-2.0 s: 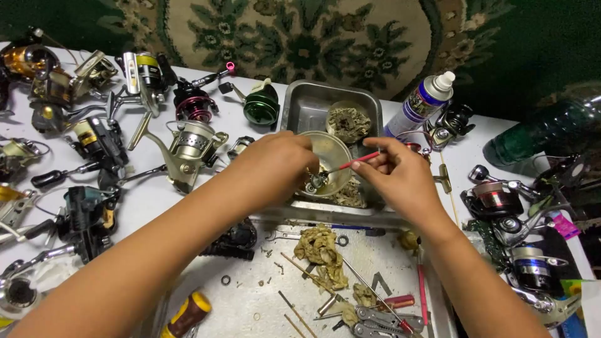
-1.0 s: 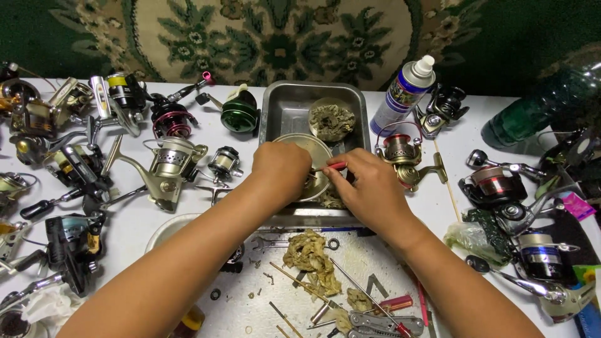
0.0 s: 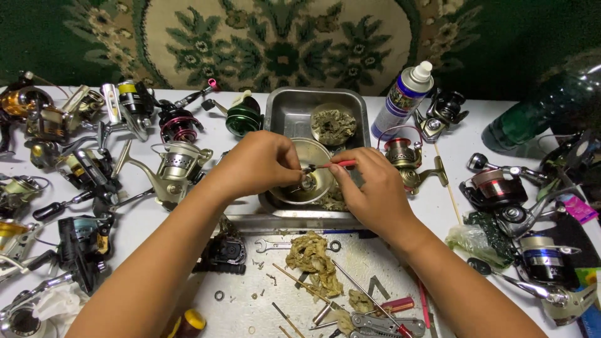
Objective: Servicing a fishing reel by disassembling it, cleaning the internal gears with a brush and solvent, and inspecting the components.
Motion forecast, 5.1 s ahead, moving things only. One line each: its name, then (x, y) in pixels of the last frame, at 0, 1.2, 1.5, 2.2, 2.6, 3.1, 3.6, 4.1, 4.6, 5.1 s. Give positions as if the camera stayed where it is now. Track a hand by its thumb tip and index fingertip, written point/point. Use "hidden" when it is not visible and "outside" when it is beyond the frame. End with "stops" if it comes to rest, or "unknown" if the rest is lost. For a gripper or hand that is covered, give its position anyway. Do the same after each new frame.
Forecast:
red-handled brush: (337, 164) (322, 177) (327, 178) (329, 185) (328, 180) (331, 179) (330, 174) (327, 186) (337, 169) (333, 171)
small dark metal gear: (307, 173) (288, 165) (289, 166) (291, 169) (291, 168) (291, 168) (288, 165) (289, 168) (288, 164) (291, 162)
left hand: (305, 178)/(297, 176) (286, 179)/(291, 158) (287, 179)/(290, 158) (286, 179)/(292, 160) (287, 180)/(293, 160) (285, 179)/(291, 159) (287, 179)/(288, 158) (289, 181)/(291, 160) (287, 176)/(289, 157) (287, 170)/(292, 154)
right hand: (334, 165)/(331, 163) (318, 183)/(319, 179) (320, 181)/(320, 181) (321, 186)/(321, 187) (323, 183)/(322, 181) (327, 178)/(328, 180) (327, 173)/(325, 173) (319, 188)/(319, 189) (335, 169)/(332, 168) (325, 171)/(327, 171)

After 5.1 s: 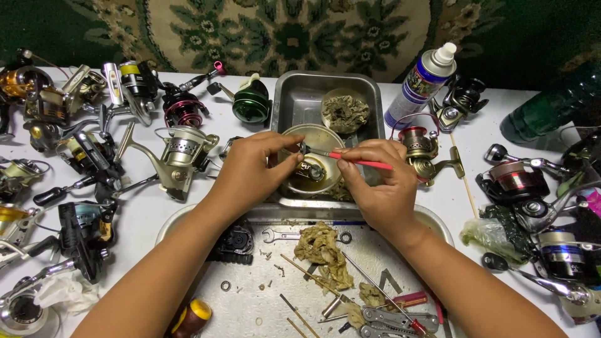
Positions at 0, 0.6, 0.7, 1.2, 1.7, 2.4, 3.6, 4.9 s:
red-handled brush: (347, 158) (326, 171) (323, 184) (333, 169) (332, 168) (331, 167) (337, 158) (337, 163)
left hand: (298, 157)/(303, 140) (286, 152)/(294, 137) (285, 149)/(293, 137) (288, 158)/(293, 134) (294, 160)/(297, 135) (294, 159)/(301, 134) (297, 158)/(297, 135) (296, 145)/(299, 135)
right hand: (340, 158)/(342, 157) (325, 174)/(327, 171) (310, 187)/(310, 184) (329, 171)/(326, 169) (327, 172)/(324, 166) (329, 170)/(326, 167) (338, 162)/(334, 159) (335, 168)/(333, 165)

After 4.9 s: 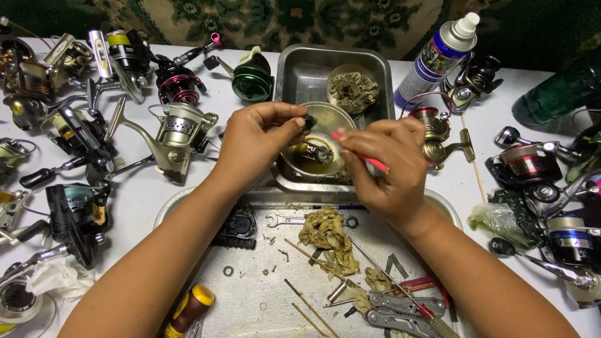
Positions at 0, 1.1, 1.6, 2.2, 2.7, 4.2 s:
red-handled brush: (347, 144) (344, 146) (351, 137) (347, 144) (356, 131) (355, 136)
left hand: (303, 124)/(306, 113) (305, 126)/(307, 114) (304, 129)/(305, 114) (302, 127)/(304, 111) (304, 132)/(305, 111) (310, 137)/(311, 111)
right hand: (345, 148)/(343, 145) (339, 154)/(337, 151) (350, 141)/(346, 135) (341, 151)/(338, 146) (353, 132)/(350, 124) (352, 141)/(350, 137)

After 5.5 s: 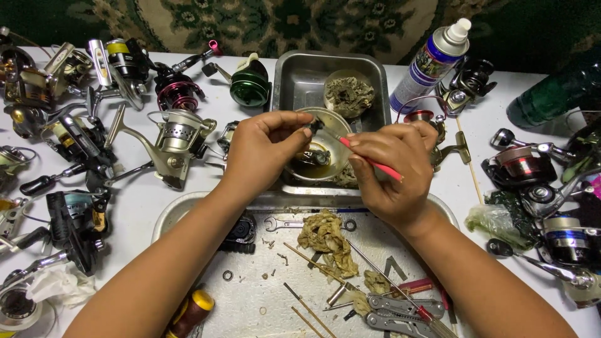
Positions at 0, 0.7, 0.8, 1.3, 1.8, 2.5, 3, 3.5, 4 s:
right hand: (351, 155)/(348, 148) (347, 152)/(345, 149) (353, 151)/(349, 147) (352, 143)/(350, 139) (350, 138)/(349, 136) (343, 154)/(339, 154) (348, 145)/(345, 142) (352, 143)/(350, 140) (341, 152)/(337, 152)

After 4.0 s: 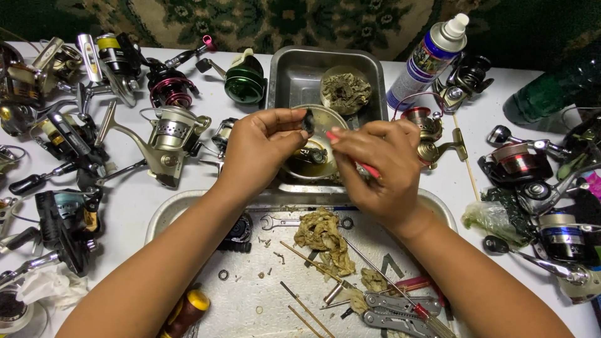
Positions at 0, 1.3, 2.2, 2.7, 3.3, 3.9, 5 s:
red-handled brush: (343, 145) (347, 149) (346, 151) (355, 137) (352, 148) (335, 158) (356, 140)
left hand: (307, 136)/(306, 112) (304, 133)/(303, 110) (304, 134)/(304, 111) (304, 135)/(306, 112) (300, 128)/(304, 111) (303, 131)/(303, 96) (307, 140)/(308, 108)
right hand: (337, 149)/(333, 149) (346, 154)/(342, 153) (342, 154)/(340, 155) (351, 140)/(347, 140) (350, 153)/(345, 150) (326, 159)/(326, 155) (354, 143)/(351, 140)

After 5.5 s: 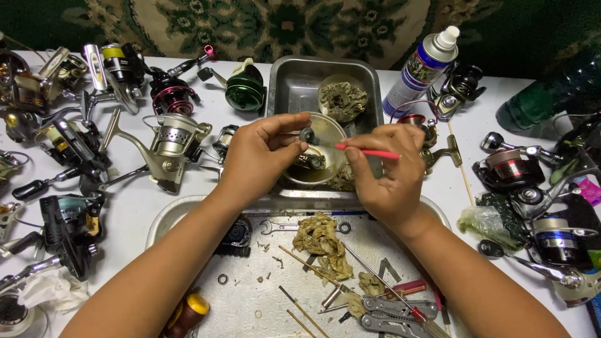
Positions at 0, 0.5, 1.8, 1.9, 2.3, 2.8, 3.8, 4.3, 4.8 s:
small dark metal gear: (306, 135) (305, 133) (318, 121) (315, 126) (312, 132) stops
left hand: (305, 147)/(307, 115) (303, 146)/(307, 117) (317, 135)/(322, 108) (312, 139)/(317, 113) (311, 146)/(313, 120) stops
right hand: (353, 148)/(350, 146) (345, 146)/(343, 143) (342, 144)/(346, 139) (344, 142)/(348, 136) (346, 149)/(348, 149) (338, 151)/(338, 151) (340, 148)/(341, 149) (347, 152)/(348, 153) (352, 144)/(352, 143)

